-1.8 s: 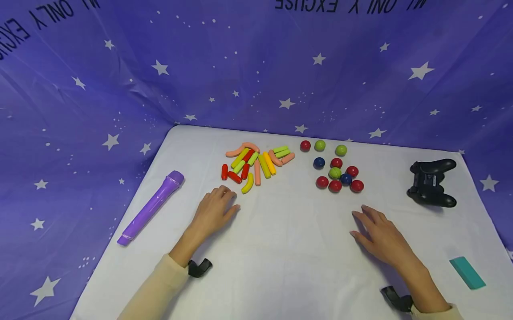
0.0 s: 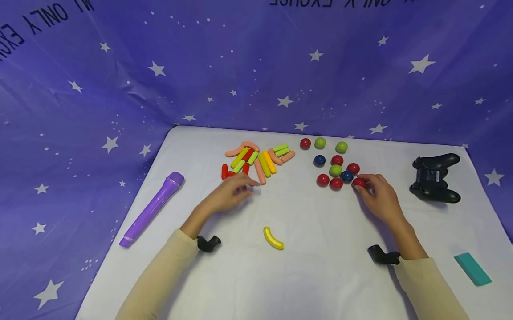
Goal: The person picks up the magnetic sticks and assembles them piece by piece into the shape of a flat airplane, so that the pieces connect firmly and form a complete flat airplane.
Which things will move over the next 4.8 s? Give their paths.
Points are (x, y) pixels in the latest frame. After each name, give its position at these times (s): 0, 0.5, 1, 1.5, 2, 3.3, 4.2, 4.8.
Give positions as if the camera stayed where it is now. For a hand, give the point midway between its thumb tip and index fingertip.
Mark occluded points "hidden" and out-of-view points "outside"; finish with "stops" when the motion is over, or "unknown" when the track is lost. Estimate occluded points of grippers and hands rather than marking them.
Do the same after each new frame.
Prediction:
pink curved magnetic stick: (234, 152) (237, 151) (228, 155) (249, 179) (258, 191) (275, 211) (275, 217) (274, 217)
left hand: (253, 191) (233, 154) (225, 156) (248, 182) (258, 202) (274, 224) (270, 238) (267, 238)
right hand: (359, 183) (359, 183) (359, 183) (358, 183) (358, 182) (357, 183) (338, 173) (286, 163)

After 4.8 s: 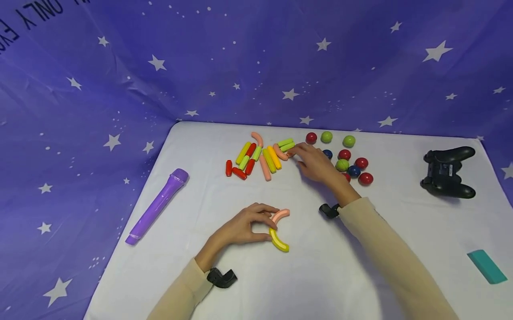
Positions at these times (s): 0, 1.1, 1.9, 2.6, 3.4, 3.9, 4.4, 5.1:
short pink straight magnetic stick: (290, 154) (301, 206) (299, 212) (307, 205) (301, 212) (301, 207) stops
short lime green magnetic stick: (288, 147) (288, 147) (288, 147) (288, 147) (288, 147) (288, 147) (285, 149) (299, 162)
right hand: (292, 159) (298, 209) (295, 216) (298, 206) (297, 214) (297, 200) (288, 155) (299, 164)

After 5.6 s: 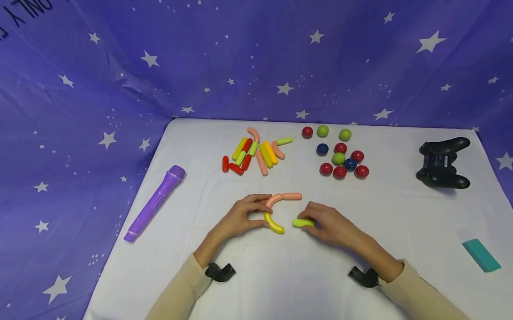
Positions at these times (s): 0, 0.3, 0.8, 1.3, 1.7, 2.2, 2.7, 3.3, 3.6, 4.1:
short lime green magnetic stick: (303, 223) (294, 232) stops
red magnetic ball: (339, 172) (339, 172) (339, 172) (340, 173) (320, 192) (308, 198) stops
red magnetic ball: (362, 172) (362, 172) (362, 172) (362, 172) (362, 172) (362, 172) (362, 172) (361, 173) (331, 208) (313, 231)
right hand: (299, 225) (290, 236) (290, 236) (339, 175) (319, 194) (308, 201) (313, 197) (362, 175) (332, 211) (311, 236)

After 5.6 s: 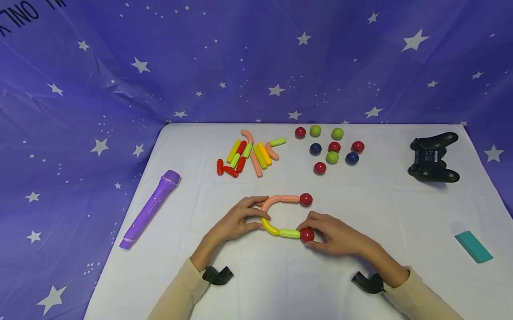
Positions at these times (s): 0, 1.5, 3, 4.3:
short lime green magnetic stick: (278, 141) (278, 141) (278, 141) (288, 168)
right hand: (301, 242) (314, 207) (310, 180) (286, 173)

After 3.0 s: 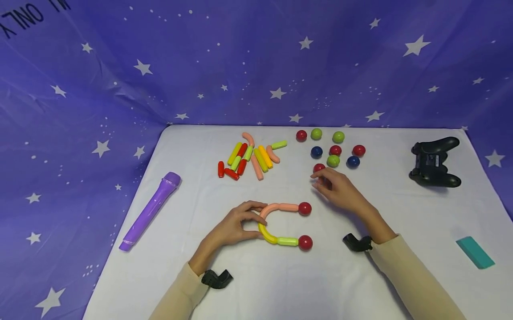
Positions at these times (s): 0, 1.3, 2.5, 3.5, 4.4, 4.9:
short lime green magnetic stick: (279, 145) (290, 170) (306, 194) (307, 198) stops
red magnetic ball: (319, 168) (319, 168) (319, 168) (306, 182) stops
right hand: (312, 183) (287, 176) (303, 193) (300, 185) (300, 186) (299, 169)

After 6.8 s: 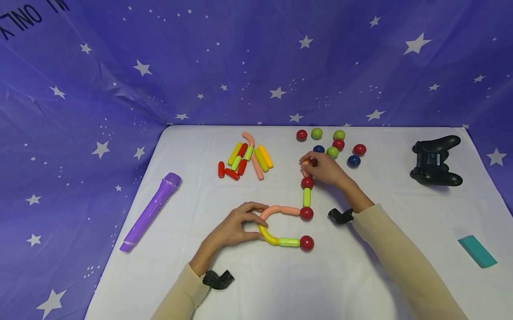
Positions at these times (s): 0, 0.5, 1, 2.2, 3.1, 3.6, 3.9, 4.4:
left hand: (264, 233) (264, 233) (264, 234) (264, 234) (270, 243) stops
right hand: (301, 165) (302, 165) (304, 165) (305, 182) (304, 181) stops

